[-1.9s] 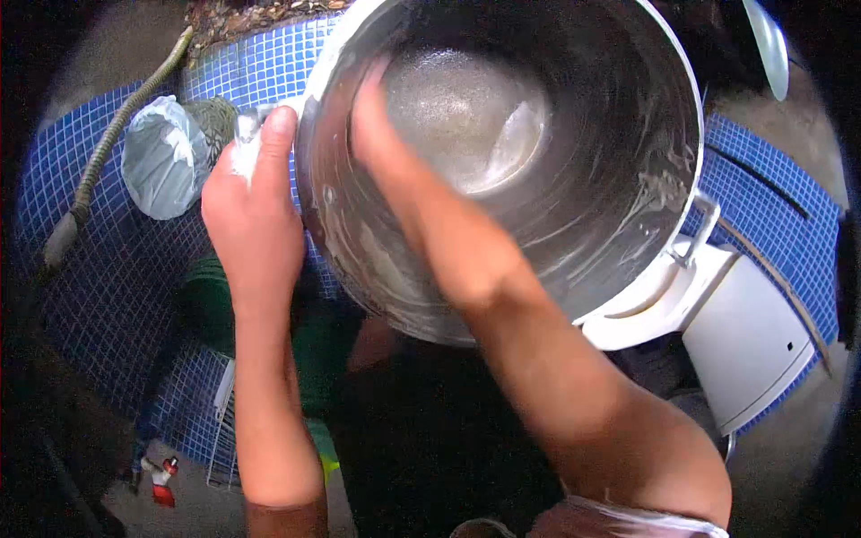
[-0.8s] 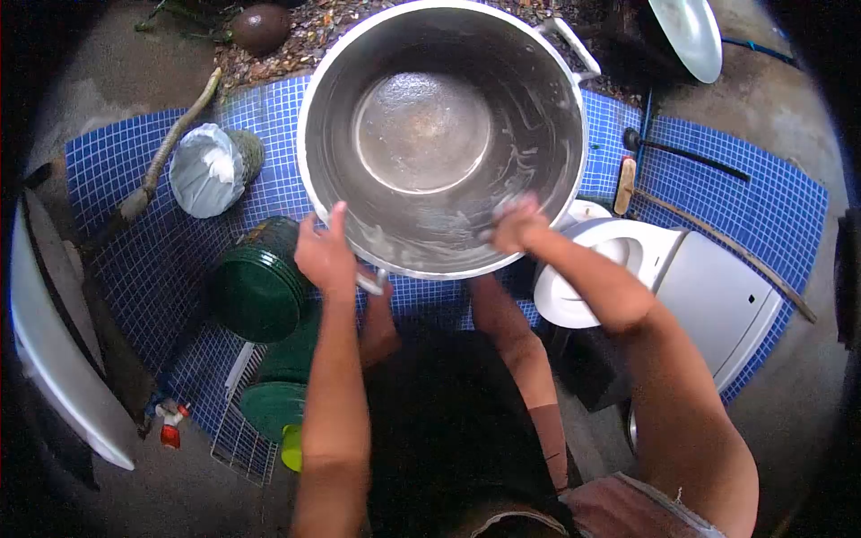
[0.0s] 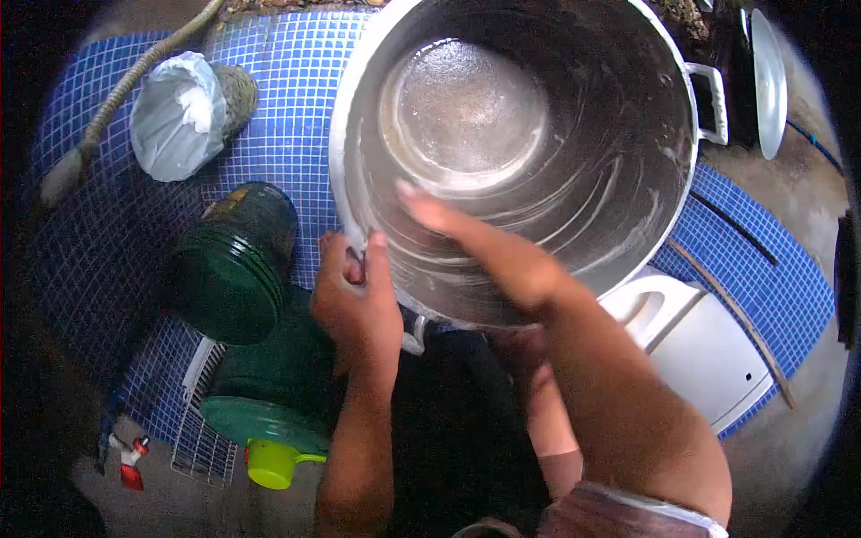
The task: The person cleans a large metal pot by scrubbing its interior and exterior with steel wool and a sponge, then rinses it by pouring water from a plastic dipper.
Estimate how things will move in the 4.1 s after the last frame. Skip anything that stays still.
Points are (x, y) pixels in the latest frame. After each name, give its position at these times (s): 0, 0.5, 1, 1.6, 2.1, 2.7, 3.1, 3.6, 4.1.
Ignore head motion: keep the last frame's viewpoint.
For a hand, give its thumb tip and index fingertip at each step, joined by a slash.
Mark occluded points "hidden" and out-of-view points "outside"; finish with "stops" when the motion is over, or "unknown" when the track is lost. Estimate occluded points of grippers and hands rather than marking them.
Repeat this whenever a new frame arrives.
large metal pot: (511, 145) (501, 143) (495, 136) (495, 135) (504, 128) (501, 134) (504, 139) (546, 153) (549, 158)
yellow and green sponge: (408, 192) (534, 85) (419, 62) (453, 106) (435, 150) (426, 177) (504, 178) (411, 290) (627, 10)
left hand: (377, 233)/(351, 234) (376, 236)/(348, 226) (377, 235)/(361, 233) (376, 238)/(359, 233) (381, 238)/(367, 229) (382, 239)/(363, 229) (373, 245)/(356, 238) (322, 248)/(353, 241) (337, 244)/(351, 249)
right hand: (392, 160)/(398, 152) (538, 95)/(540, 92) (413, 80)/(416, 76) (447, 124)/(444, 117) (434, 165)/(431, 155) (428, 180)/(431, 178) (497, 164)/(498, 158) (410, 306)/(402, 288) outside/(655, 4)

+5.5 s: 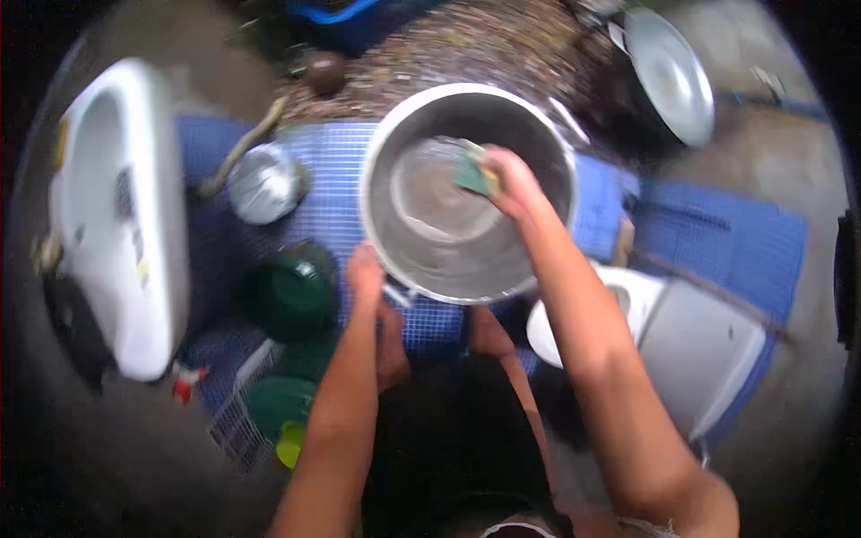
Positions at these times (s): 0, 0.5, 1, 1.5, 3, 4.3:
yellow and green sponge: (475, 171) (492, 205) (482, 226) (472, 228) (475, 245) hidden
lime green plastic dipper: (291, 445) (291, 445) (298, 445) (304, 442) (285, 293) (459, 173)
left hand: (374, 246)/(367, 245) (327, 363)/(311, 357) (323, 437)/(320, 445) (328, 438)/(330, 445) (293, 319)/(291, 314) (408, 272)/(402, 234)
right hand: (480, 154)/(465, 147) (486, 208)/(480, 186) (475, 223)/(468, 207) (465, 232)/(460, 216) (470, 242)/(472, 220) (468, 173)/(473, 163)

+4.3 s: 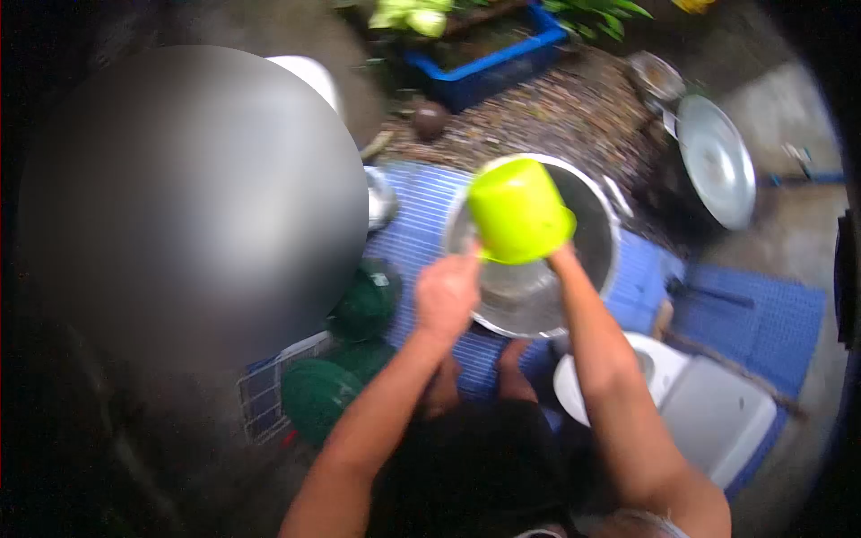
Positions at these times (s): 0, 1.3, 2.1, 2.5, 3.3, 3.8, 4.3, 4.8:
lime green plastic dipper: (518, 210) (300, 329) (348, 300) (340, 302) (599, 182) (633, 282) (537, 256) (397, 278)
left hand: (472, 268)/(474, 240) (374, 350)/(378, 343) (336, 381)/(351, 377) (345, 332)/(358, 327) (542, 159)/(543, 149) (596, 307)/(598, 298) (456, 258)/(455, 243) (396, 301)/(413, 295)
right hand: (528, 223)/(533, 217) (361, 333)/(366, 351) (361, 313)/(366, 312) (375, 309)/(385, 315) (594, 215)/(602, 224) (622, 332)/(626, 330) (530, 312)/(535, 309) (410, 324)/(417, 315)

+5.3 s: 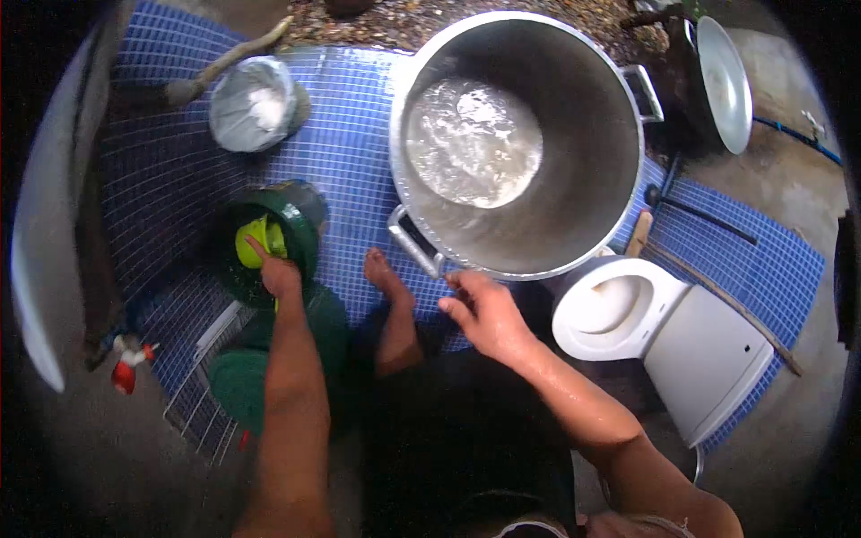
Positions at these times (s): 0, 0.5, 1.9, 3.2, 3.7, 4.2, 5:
lime green plastic dipper: (261, 243) (247, 268) (544, 179) (607, 208) (614, 221) (457, 163) (311, 282)
left hand: (282, 259)/(245, 237) (248, 300)/(228, 283) (428, 125)/(428, 93) (479, 174)/(484, 171) (472, 153)/(461, 138) (389, 204)/(424, 197) (111, 361)/(125, 373)
right hand: (446, 298)/(454, 276) (455, 205)/(438, 209) (568, 210)/(590, 158) (597, 288)/(615, 219) (605, 293)/(615, 236) (488, 262)/(531, 175) (368, 331)/(359, 252)

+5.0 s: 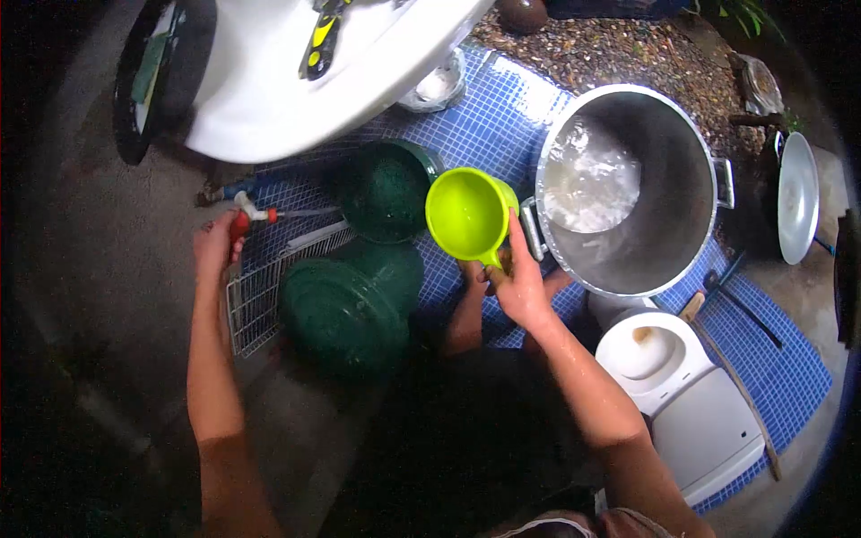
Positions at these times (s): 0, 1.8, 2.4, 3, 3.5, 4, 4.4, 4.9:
large metal pot: (624, 191) (624, 191) (640, 189) (605, 179) (599, 190) (591, 189) (585, 178) (587, 178)
lime green plastic dipper: (471, 215) (484, 181) (416, 256) (443, 260) (680, 171) (706, 193) (418, 173) (398, 191)
left hand: (235, 204)/(239, 222) (462, 206)/(443, 160) (410, 282)/(395, 255) (430, 288)/(400, 246) (645, 187)/(666, 120) (662, 206)/(715, 174) (416, 201)/(374, 165) (397, 196)/(380, 170)
right hand: (495, 266)/(515, 209) (533, 185)/(532, 179) (551, 215)/(560, 217) (714, 200)/(700, 208) (712, 181)/(704, 188) (714, 177)/(716, 184) (710, 174)/(714, 180) (707, 164)/(714, 165)

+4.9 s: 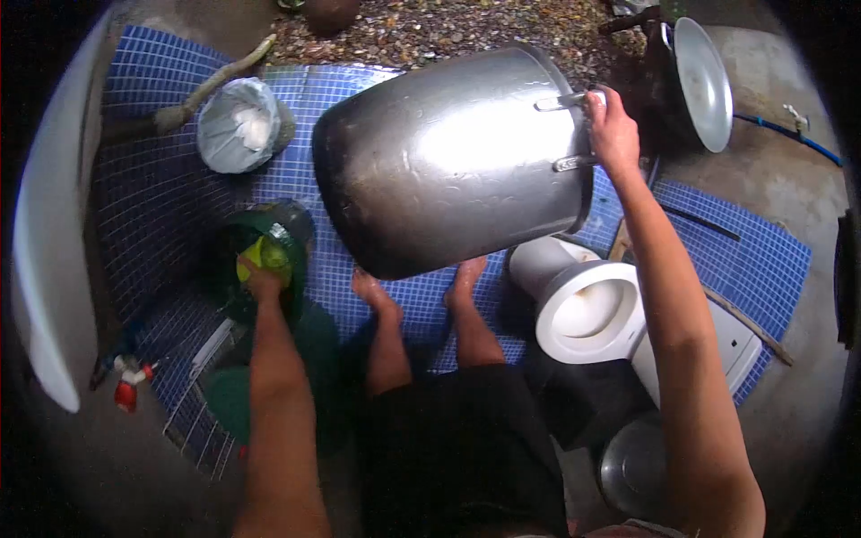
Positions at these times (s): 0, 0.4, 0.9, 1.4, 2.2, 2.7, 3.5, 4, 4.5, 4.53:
large metal pot: (453, 159) (461, 159) (474, 157) (498, 163) (473, 135) (431, 105) (423, 102) (461, 126) (572, 102) (565, 108)
lime green plastic dipper: (264, 264) (254, 278) (280, 251) (577, 113) (373, 211) (302, 290) (277, 306) (272, 371) (272, 372) (274, 364)
left hand: (264, 269)/(237, 251) (250, 293)/(238, 275) (285, 298)/(217, 263) (550, 171)/(585, 107) (376, 275)/(338, 226) (319, 341)/(263, 321) (298, 351)/(245, 337) (297, 414)/(233, 400) (282, 403)/(227, 387) (281, 394)/(228, 379)
right hand: (590, 90)/(599, 87) (524, 125)/(567, 92) (525, 125)/(547, 94) (536, 135)/(549, 98) (589, 56)/(595, 44) outside outside (572, 59)/(572, 55) (514, 231)/(510, 219) (506, 247)/(502, 237)

